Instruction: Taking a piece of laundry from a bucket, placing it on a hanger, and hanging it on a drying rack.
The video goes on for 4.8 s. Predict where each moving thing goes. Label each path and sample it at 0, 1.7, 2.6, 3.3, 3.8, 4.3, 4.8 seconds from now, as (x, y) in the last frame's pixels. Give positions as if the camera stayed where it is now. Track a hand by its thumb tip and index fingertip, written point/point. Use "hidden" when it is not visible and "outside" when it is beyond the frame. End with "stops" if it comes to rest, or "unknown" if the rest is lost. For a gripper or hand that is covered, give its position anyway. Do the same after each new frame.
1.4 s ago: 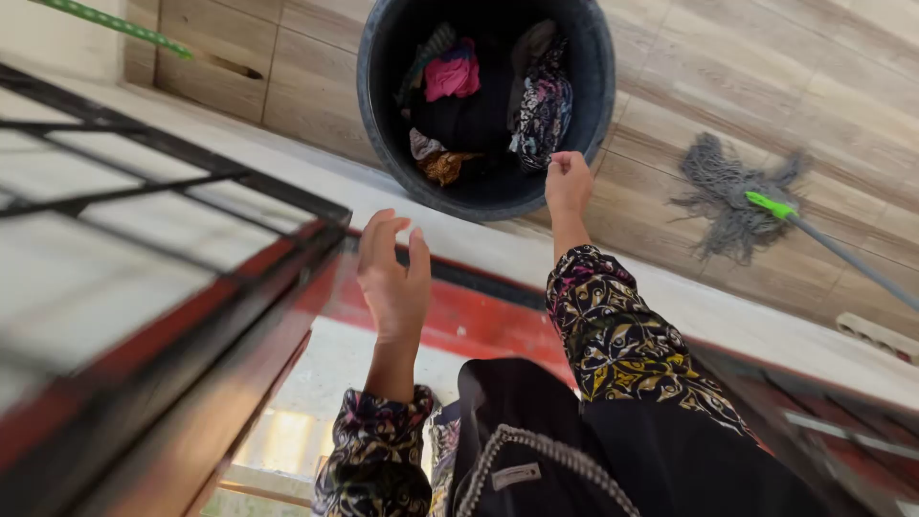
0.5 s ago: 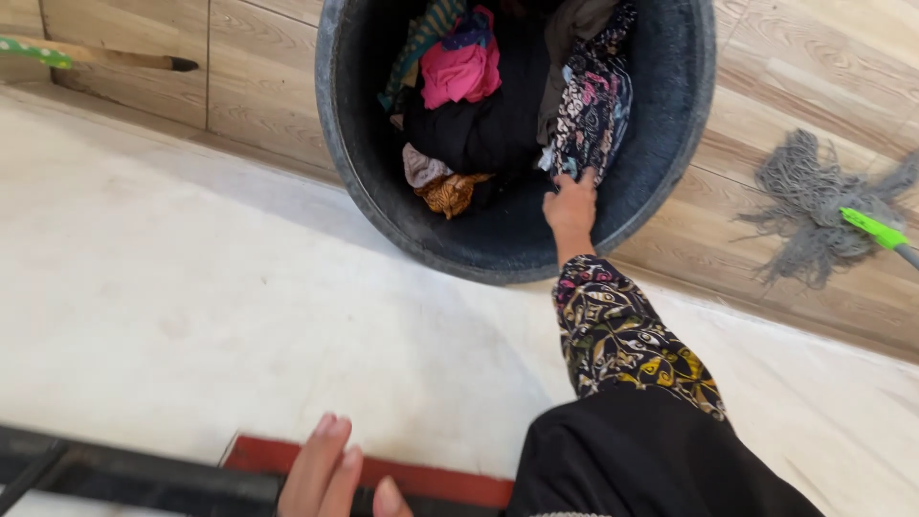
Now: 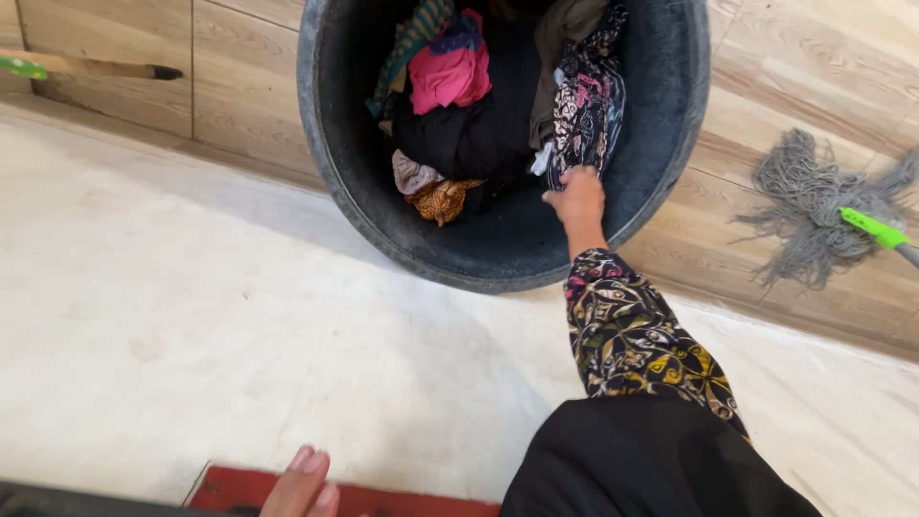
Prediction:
dark floral batik garment: (586, 115) hidden outside outside outside outside outside
left hand: (319, 489)/(330, 471) outside unknown

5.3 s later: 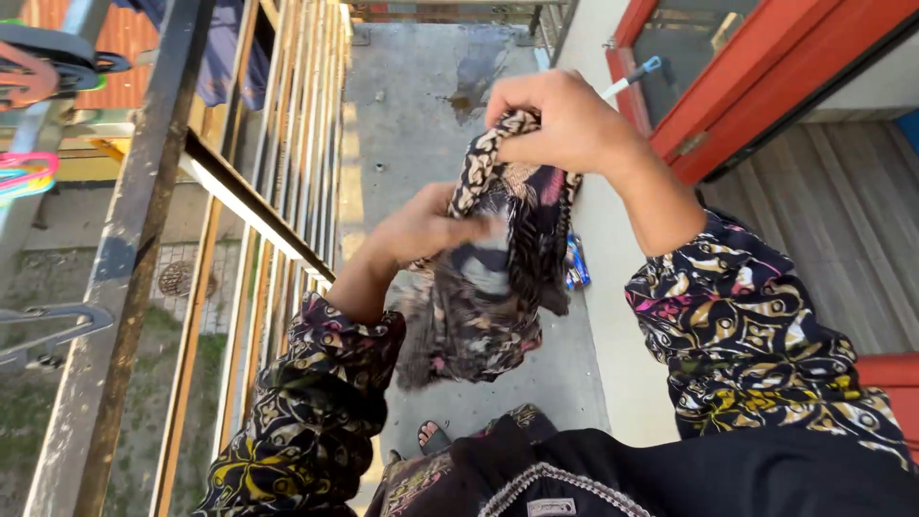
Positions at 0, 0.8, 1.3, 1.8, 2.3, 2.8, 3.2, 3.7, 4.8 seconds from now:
dark floral batik garment: (488, 258) (471, 244) (457, 254) (456, 240) (475, 241) (452, 225) (458, 213) (498, 167) (476, 191)
left hand: (496, 228)/(489, 222) (452, 221)/(446, 166) (407, 158)/(427, 160) (403, 146)/(369, 162) (349, 146)/(386, 156) (385, 134)/(424, 127) (349, 117)/(398, 113) (368, 78)/(400, 86) (437, 40)/(487, 78)
right hand: (507, 147)/(495, 136) (474, 130)/(473, 126) (479, 225)/(490, 207) (515, 136)/(512, 127) (525, 134)/(539, 127) (517, 240)/(508, 236) (532, 140)/(528, 140) (604, 17)/(601, 8) (500, 194)/(495, 175)

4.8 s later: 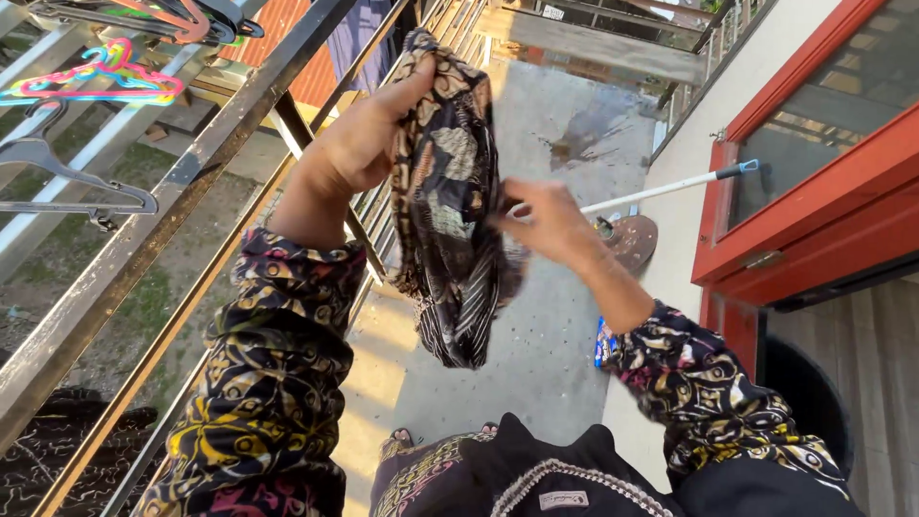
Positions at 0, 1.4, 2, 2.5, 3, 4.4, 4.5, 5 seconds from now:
dark floral batik garment: (452, 208) (459, 262) (357, 300) (351, 277) (383, 289) (293, 387) (298, 381) (305, 382)
left hand: (431, 66)/(476, 111) (448, 152)/(463, 156) (343, 281)/(349, 268) (318, 249)/(335, 255) (379, 283)/(366, 267) (300, 384)/(290, 361) (297, 389)/(273, 369) (289, 387)/(263, 377)
right hand: (488, 223)/(492, 206) (537, 190)/(532, 149) (370, 220)/(369, 189) (352, 187)/(356, 161) (384, 216)/(369, 178) (301, 332)/(294, 301) (280, 338)/(269, 316) (286, 337)/(278, 310)

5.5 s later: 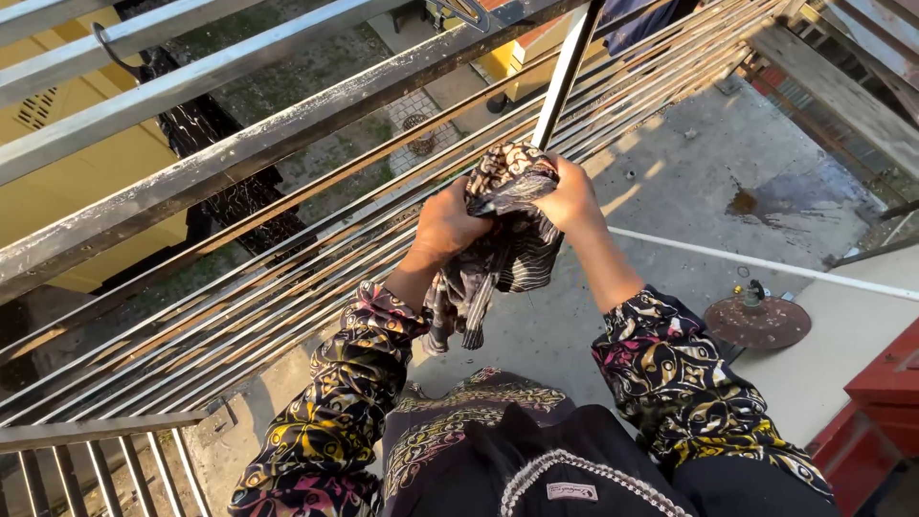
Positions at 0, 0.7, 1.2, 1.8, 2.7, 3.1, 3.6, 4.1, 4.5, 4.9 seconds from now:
dark floral batik garment: (500, 230) (523, 221) (549, 212) (554, 190) (621, 145) (603, 183) (607, 204) (622, 205) (598, 194) (594, 224)
left hand: (501, 223)/(479, 191) (518, 189)/(510, 170) (538, 174)/(530, 165) (566, 152)/(575, 163) (533, 124)/(520, 152) (675, 123)/(636, 122) (561, 198)/(544, 183) (606, 154)/(609, 125) (577, 137)/(579, 122) (555, 183)/(553, 172)
right hand: (512, 181)/(523, 159) (544, 187)/(558, 163) (555, 190)/(548, 157) (623, 134)/(599, 129) outside (626, 153)/(640, 118) (644, 118)/(657, 81) (655, 174)/(637, 147) (621, 194)/(632, 151) (629, 190)/(630, 162)

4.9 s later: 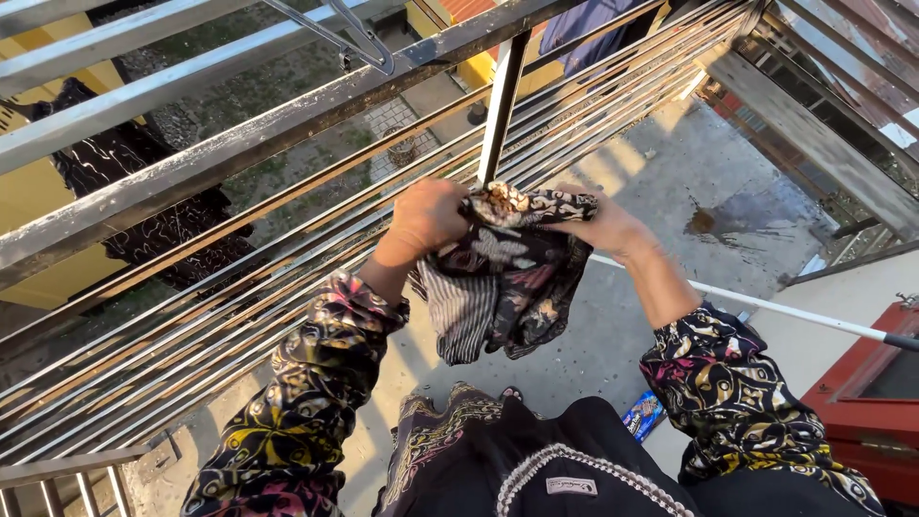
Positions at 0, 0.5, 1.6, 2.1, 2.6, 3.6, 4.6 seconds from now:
dark floral batik garment: (505, 266) (506, 266) (506, 261) (507, 254) (498, 268) (501, 251) (527, 232)
left hand: (467, 223)/(466, 211) (474, 235)/(474, 225) (491, 219)/(485, 201) (482, 230)/(480, 220) (480, 246)/(474, 234) (466, 197)/(500, 217) (538, 124)/(568, 147)
right hand: (535, 234)/(539, 204) (527, 242)/(542, 215) (525, 230)/(543, 210) (514, 236)/(525, 217) (518, 235)/(523, 221) (642, 159)/(637, 171) (539, 222)/(556, 110)

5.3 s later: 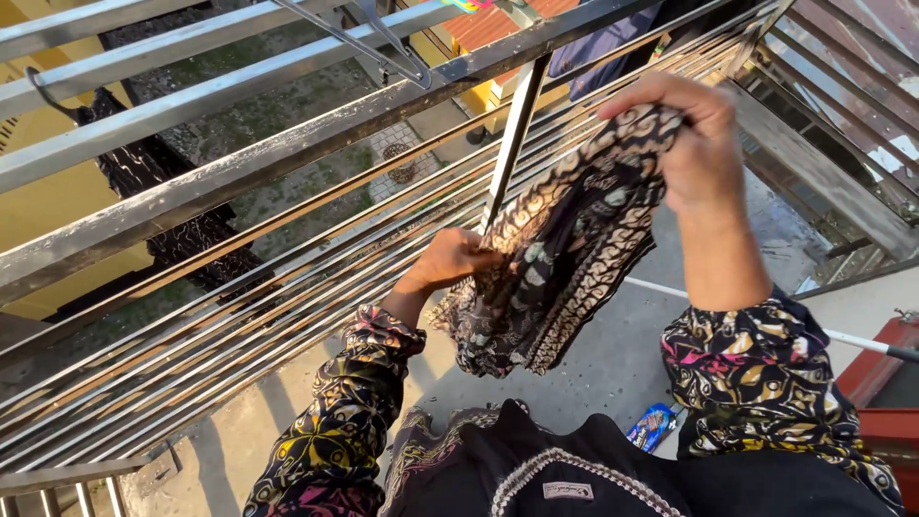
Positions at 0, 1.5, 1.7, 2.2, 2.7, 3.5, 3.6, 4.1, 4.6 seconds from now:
dark floral batik garment: (553, 251) (401, 328) (381, 340) (361, 299) (376, 290) (388, 236) (387, 229) (388, 213) (399, 233)
left hand: (503, 259)/(483, 259) (316, 287)/(348, 286) (314, 310)/(337, 292) (290, 286)/(339, 271) (349, 253)/(370, 239) (363, 217)/(382, 200) (369, 221)/(380, 190) (374, 167)/(391, 175) (371, 184)/(383, 197)
right hand: (634, 116)/(620, 111) (514, 214)/(514, 210) (476, 234)/(480, 233) (454, 223)/(448, 221) (530, 28)/(527, 42) outside outside outside outside

